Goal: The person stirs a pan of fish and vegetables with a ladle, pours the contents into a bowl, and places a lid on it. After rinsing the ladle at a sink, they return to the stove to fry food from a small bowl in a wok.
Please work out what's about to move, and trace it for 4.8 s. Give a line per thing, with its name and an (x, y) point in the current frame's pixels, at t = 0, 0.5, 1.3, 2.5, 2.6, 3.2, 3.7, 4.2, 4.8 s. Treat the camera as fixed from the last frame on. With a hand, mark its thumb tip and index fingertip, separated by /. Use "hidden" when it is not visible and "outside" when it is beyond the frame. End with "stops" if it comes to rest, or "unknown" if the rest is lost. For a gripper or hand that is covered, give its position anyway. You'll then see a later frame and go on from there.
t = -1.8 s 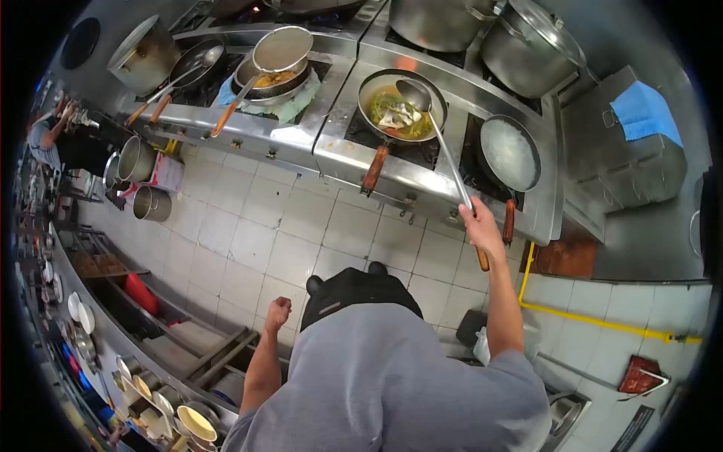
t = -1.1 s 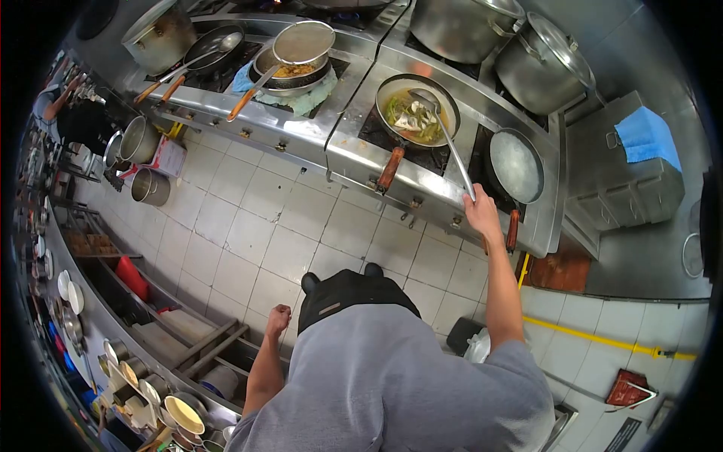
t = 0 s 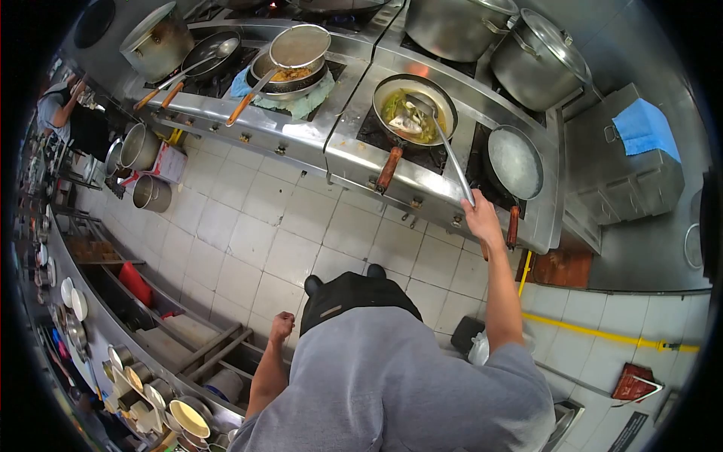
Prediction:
long steel ladle with wooden handle: (455, 163) (439, 181) (450, 171) (545, 213) (546, 212) (543, 218) stops
left hand: (292, 316)/(293, 317) (291, 316)/(292, 318) (292, 313)/(294, 315) (319, 313)/(318, 313) (322, 318)/(321, 318) (309, 327)/(308, 326) (275, 351)/(275, 350) (278, 353)/(280, 352) (274, 337)/(274, 337)
right hand: (465, 201)/(471, 197) (457, 225)/(463, 220) (462, 207)/(468, 203) (532, 239)/(542, 232) (536, 238)/(547, 230) (415, 298)/(415, 297) (377, 246)/(368, 246) (405, 175)/(398, 183) (387, 303)/(387, 303)

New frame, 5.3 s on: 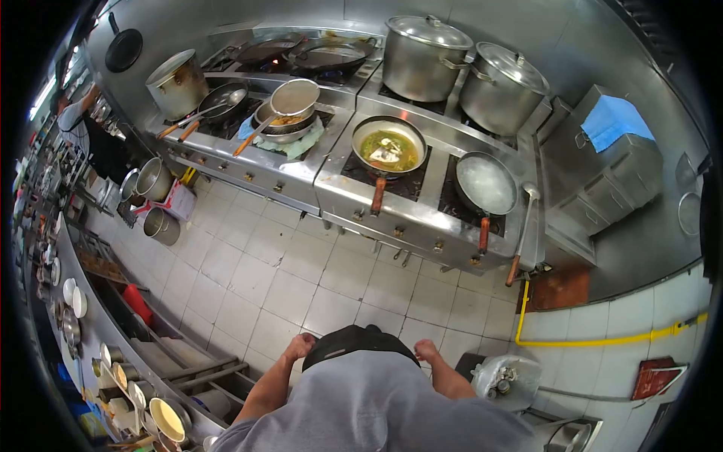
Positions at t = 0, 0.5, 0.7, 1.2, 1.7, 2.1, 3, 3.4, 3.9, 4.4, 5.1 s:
left hand: (313, 342)/(312, 342) (320, 342)/(317, 343) (338, 345)/(335, 342) (327, 349)/(322, 348) (320, 354)/(317, 353) (294, 364)/(292, 365) (295, 352)/(293, 351) (293, 351)/(291, 350) (292, 357)/(291, 356) (298, 356)/(296, 355) (302, 356)/(300, 355)
right hand: (414, 347)/(413, 348) (443, 352)/(441, 353) (439, 352)/(438, 352) (435, 351)/(433, 350) (429, 345)/(427, 346) (399, 351)/(398, 352) (404, 360)/(402, 361) (404, 371)/(401, 372) (403, 363)/(401, 364) (405, 367)/(403, 369) (408, 368)/(406, 370)

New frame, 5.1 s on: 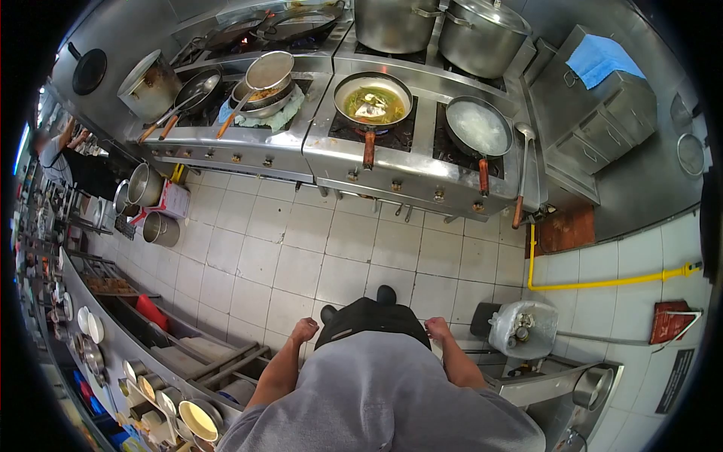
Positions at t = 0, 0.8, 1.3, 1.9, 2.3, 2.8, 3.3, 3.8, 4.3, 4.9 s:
long steel ladle with wooden handle: (523, 174) (523, 174) (523, 174) (523, 174) (523, 174) (523, 174) (523, 174) (531, 169) (536, 241) (525, 425)
left hand: (318, 327)/(316, 327) (332, 321)/(328, 320) (339, 316)/(336, 315) (346, 323)/(341, 322) (346, 324)/(342, 322) (349, 317)/(346, 316) (340, 322)/(337, 321) (331, 322)/(329, 323) (331, 293)/(329, 294) (350, 290)/(350, 292)
right hand: (425, 324)/(424, 326) (437, 319)/(435, 321) (447, 315)/(444, 316) (452, 311)/(449, 312) (452, 305)/(450, 308) (455, 316)/(453, 317) (502, 243)/(512, 246) (530, 196)/(526, 200) (511, 285)/(514, 283) (504, 423)/(498, 425)

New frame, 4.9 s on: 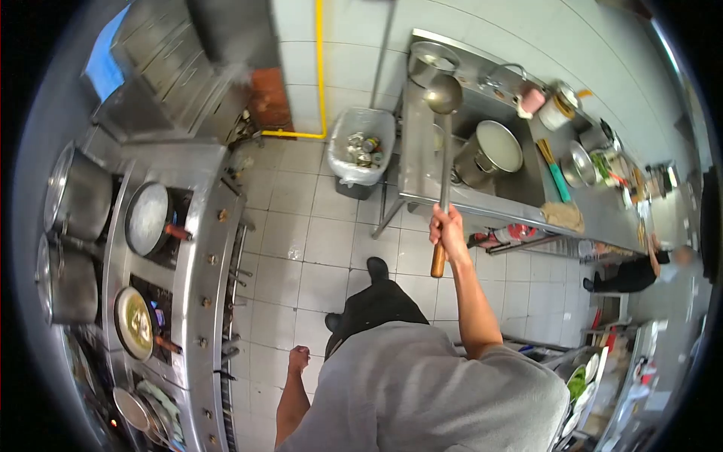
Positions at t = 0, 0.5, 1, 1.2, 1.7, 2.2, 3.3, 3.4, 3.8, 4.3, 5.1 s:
long steel ladle with wooden handle: (445, 175) (525, 134) (524, 144) (526, 142) (531, 148) (521, 147) (528, 138) (528, 137) (486, 172) (392, 145) (182, 191)
left hand: (306, 351)/(308, 349) (338, 322)/(340, 322) (354, 284)/(354, 287) (359, 277)/(359, 280) (366, 297)/(365, 299) (367, 291)/(367, 293) (362, 305)/(360, 306) (358, 305)/(357, 307) (340, 313)/(339, 313) (297, 344)/(299, 345) (311, 417)/(312, 420)
right hand: (436, 206)/(439, 212) (517, 146)/(522, 148) (528, 156)/(521, 156) (534, 154)/(527, 148) (538, 159)/(530, 155) (521, 166)/(527, 163) (535, 148)/(525, 147) (526, 149)/(523, 151) (477, 195)/(481, 194) (373, 188)/(381, 191) (180, 207)/(183, 204)

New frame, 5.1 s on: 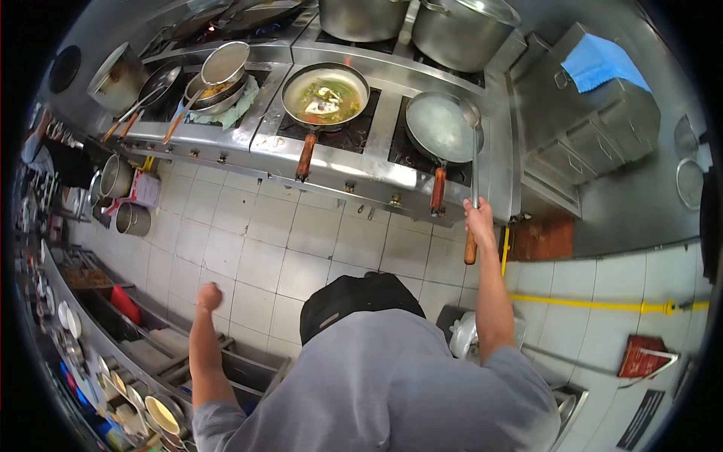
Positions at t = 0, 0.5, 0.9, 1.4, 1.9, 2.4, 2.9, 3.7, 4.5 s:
long steel ladle with wooden handle: (474, 181) (469, 175) (474, 182) (490, 188) stops
left hand: (223, 294)/(220, 293) (343, 312)/(339, 313) (319, 327)/(318, 329) (334, 319)/(331, 319) (335, 338)/(333, 340) (319, 353)/(319, 352) (286, 380)/(287, 379) (261, 382)/(264, 381) (104, 327)/(105, 325)
right hand: (466, 199)/(469, 201) (480, 183)/(477, 187) (485, 202)/(482, 206) (487, 211)/(489, 213) (488, 211)/(499, 203) (404, 271)/(400, 259) (370, 304)/(372, 305) (270, 301)/(272, 298) (199, 265)/(202, 265)

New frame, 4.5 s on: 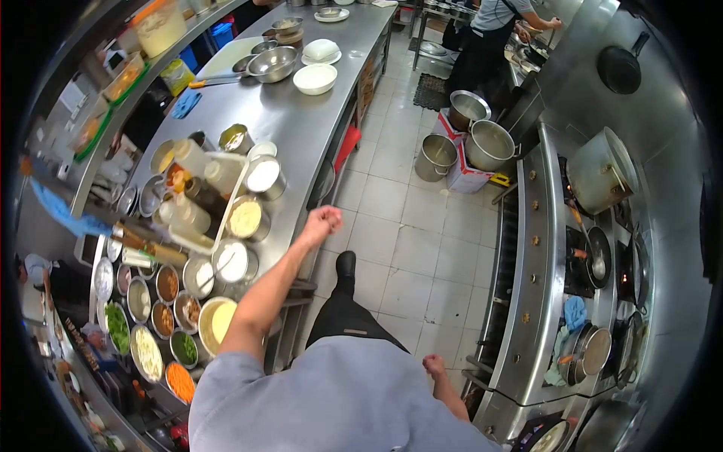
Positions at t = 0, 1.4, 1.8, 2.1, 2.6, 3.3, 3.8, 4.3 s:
white ceramic bowl: (315, 78) (306, 92) (297, 112) stops
left hand: (339, 216)/(341, 215) (293, 101)/(293, 105) (301, 125)/(304, 129) (360, 157)/(360, 162) (357, 221)/(352, 218) (409, 258)/(408, 260) (400, 320)/(400, 317) (416, 361)/(417, 357)
right hand: (425, 359)/(424, 359) (427, 274)/(427, 275) (448, 292)/(447, 292) (452, 309)/(451, 308) (412, 313)/(409, 315) (355, 351)/(343, 350) (345, 392)/(341, 390) (331, 408)/(329, 404)

